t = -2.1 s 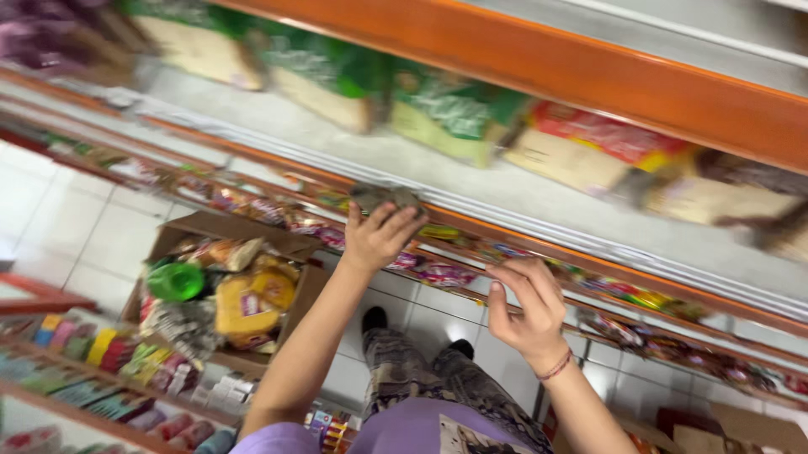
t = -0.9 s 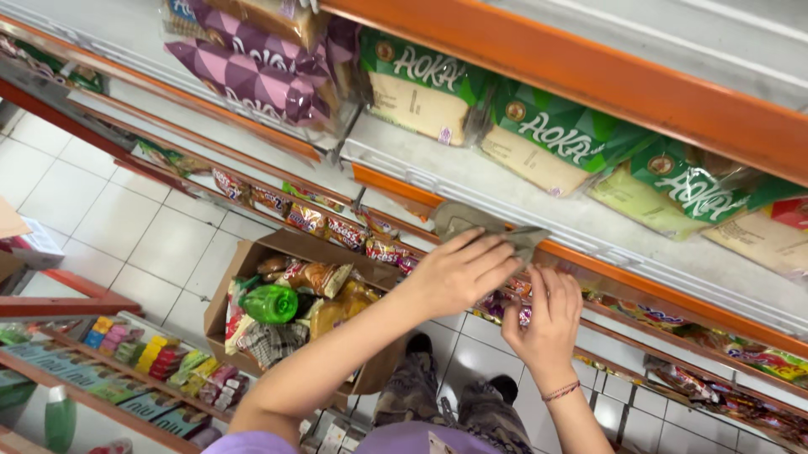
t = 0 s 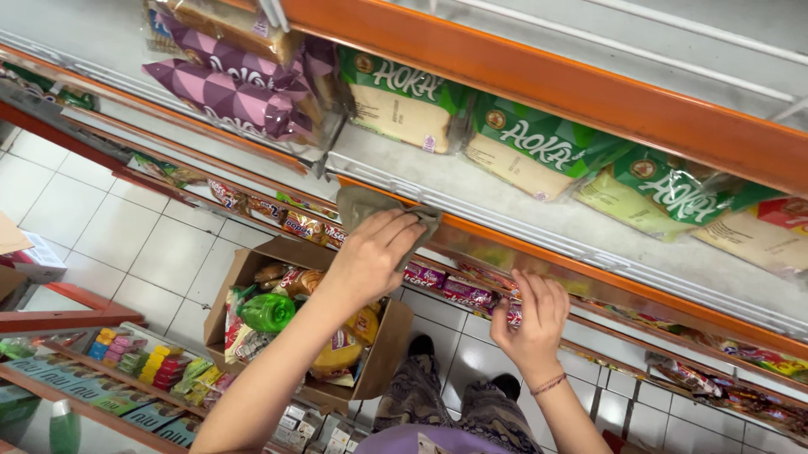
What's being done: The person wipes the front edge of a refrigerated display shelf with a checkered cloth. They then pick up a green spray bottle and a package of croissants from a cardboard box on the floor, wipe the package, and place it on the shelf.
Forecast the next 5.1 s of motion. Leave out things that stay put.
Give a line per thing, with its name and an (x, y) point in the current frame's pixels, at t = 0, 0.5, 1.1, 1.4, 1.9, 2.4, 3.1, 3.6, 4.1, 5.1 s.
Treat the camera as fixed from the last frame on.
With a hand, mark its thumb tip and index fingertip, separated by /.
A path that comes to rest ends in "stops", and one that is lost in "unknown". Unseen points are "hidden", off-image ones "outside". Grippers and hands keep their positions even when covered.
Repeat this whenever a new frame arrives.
olive green cloth: (383, 212) (482, 252) (801, 361) outside outside outside outside (680, 395) (368, 359) (288, 306)
checkered cloth: (252, 343) (252, 343) (252, 343) (252, 343) (252, 343) (252, 343) (252, 343) (252, 343) (252, 343) (281, 337)
left hand: (392, 259)/(416, 224) (472, 297)/(514, 265) (749, 382)/outside outside outside outside outside (697, 425)/(711, 392) (336, 383)/(320, 372) (262, 348)/(265, 342)
right hand: (507, 301)/(515, 273) (546, 332)/(550, 318) (797, 428)/outside outside outside outside outside (658, 393)/(651, 369) (371, 361)/(374, 359) (289, 306)/(293, 274)

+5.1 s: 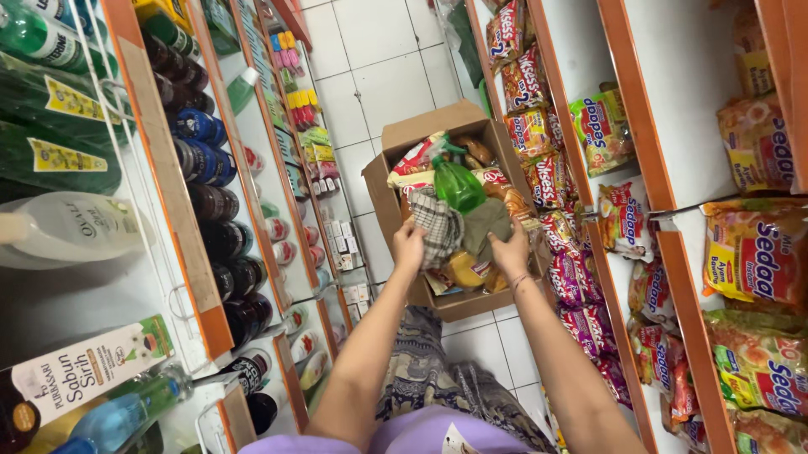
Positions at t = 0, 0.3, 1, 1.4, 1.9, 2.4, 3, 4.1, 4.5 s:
olive green cloth: (486, 227) (478, 222) (490, 247) (499, 267) (499, 267) (499, 267) hidden hidden hidden
checkered cloth: (434, 227) (422, 224) (567, 255) (686, 361) outside outside hidden hidden hidden
left hand: (426, 227)/(426, 221) (408, 228)/(415, 216) (470, 217)/(482, 199) (655, 376)/(657, 307) outside/(755, 417) outside unknown
right hand: (485, 226)/(514, 204) (483, 225)/(509, 205) (608, 280)/(600, 264) (704, 386)/(688, 354) outside outside unknown

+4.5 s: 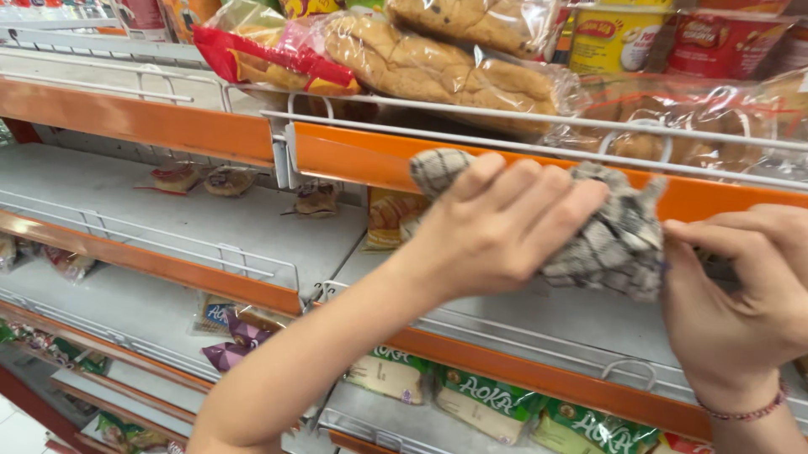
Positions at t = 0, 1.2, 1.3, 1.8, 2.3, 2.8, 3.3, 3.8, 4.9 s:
checkered cloth: (568, 224) (615, 222) (573, 211) (642, 205) outside outside outside outside outside
left hand: (561, 216)/(588, 181) (624, 219)/(696, 199) (597, 236)/(634, 177) (641, 218)/(691, 162) outside outside outside outside outside
right hand: (675, 240)/(684, 239) (712, 251)/(716, 227) (715, 247)/(734, 231) (717, 239)/(778, 193) outside outside outside outside outside

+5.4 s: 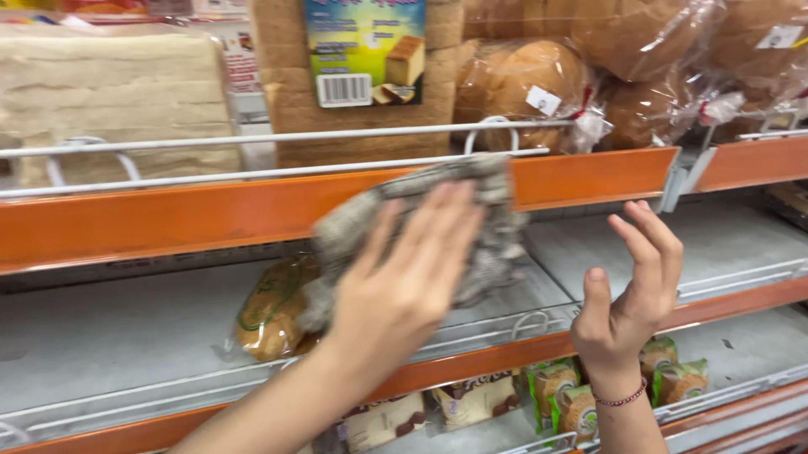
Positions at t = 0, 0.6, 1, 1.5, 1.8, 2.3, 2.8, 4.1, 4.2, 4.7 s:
checkered cloth: (417, 240) (365, 216) (171, 219) outside outside outside outside outside outside outside
left hand: (440, 260)/(463, 203) (403, 230)/(419, 153) (178, 229)/(206, 148) outside outside outside outside outside outside outside
right hand: (597, 260)/(613, 223) (415, 290)/(447, 232) (295, 306)/(310, 250) outside outside outside outside (115, 423)/(125, 373) stops

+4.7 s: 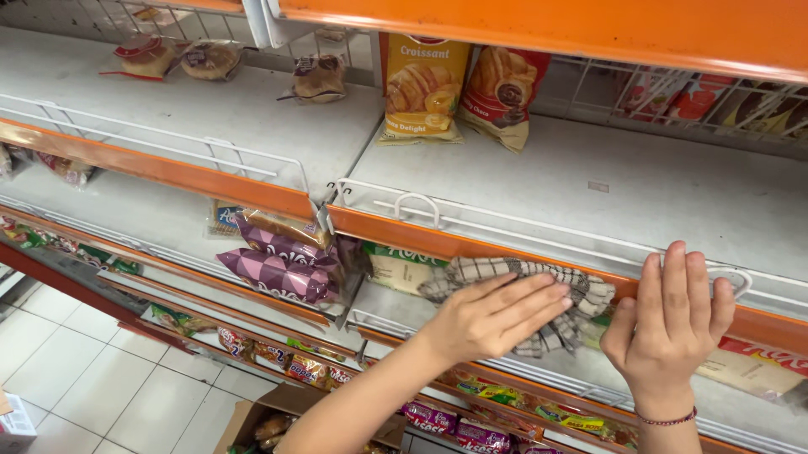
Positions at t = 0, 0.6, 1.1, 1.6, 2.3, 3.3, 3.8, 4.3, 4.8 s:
checkered cloth: (524, 300) (504, 282) (480, 284) (552, 300) (526, 296) outside outside outside outside
left hand: (530, 312)/(557, 298) (514, 284)/(545, 261) (490, 283)/(509, 261) (556, 306)/(576, 277) (547, 291)/(559, 275) outside outside outside outside
right hand: (632, 301)/(651, 255) (622, 293)/(631, 279) (641, 308)/(637, 310) (653, 318)/(643, 306) (623, 317)/(620, 306) outside outside outside outside

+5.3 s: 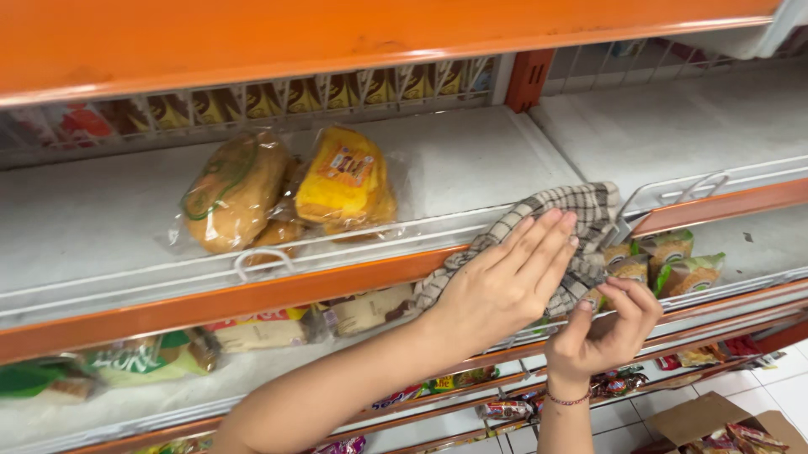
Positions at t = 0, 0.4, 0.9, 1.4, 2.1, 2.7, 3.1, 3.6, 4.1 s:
checkered cloth: (537, 250) (382, 278) (259, 432) outside (155, 436) (128, 433) (77, 431) (71, 451) outside
left hand: (542, 278)/(562, 233) (400, 299)/(420, 261) (253, 452)/(275, 417) outside/(93, 426) (164, 438)/(177, 422) (137, 432)/(145, 417) (104, 430)/(101, 413) (90, 448)/(97, 426) outside/(140, 434)
right hand: (586, 296)/(601, 285) (503, 307)/(509, 293) (377, 336)/(376, 329) (198, 395)/(185, 351) (232, 384)/(222, 369) (193, 425)/(168, 420) (227, 411)/(201, 397) (236, 436)/(213, 421) outside/(212, 434)

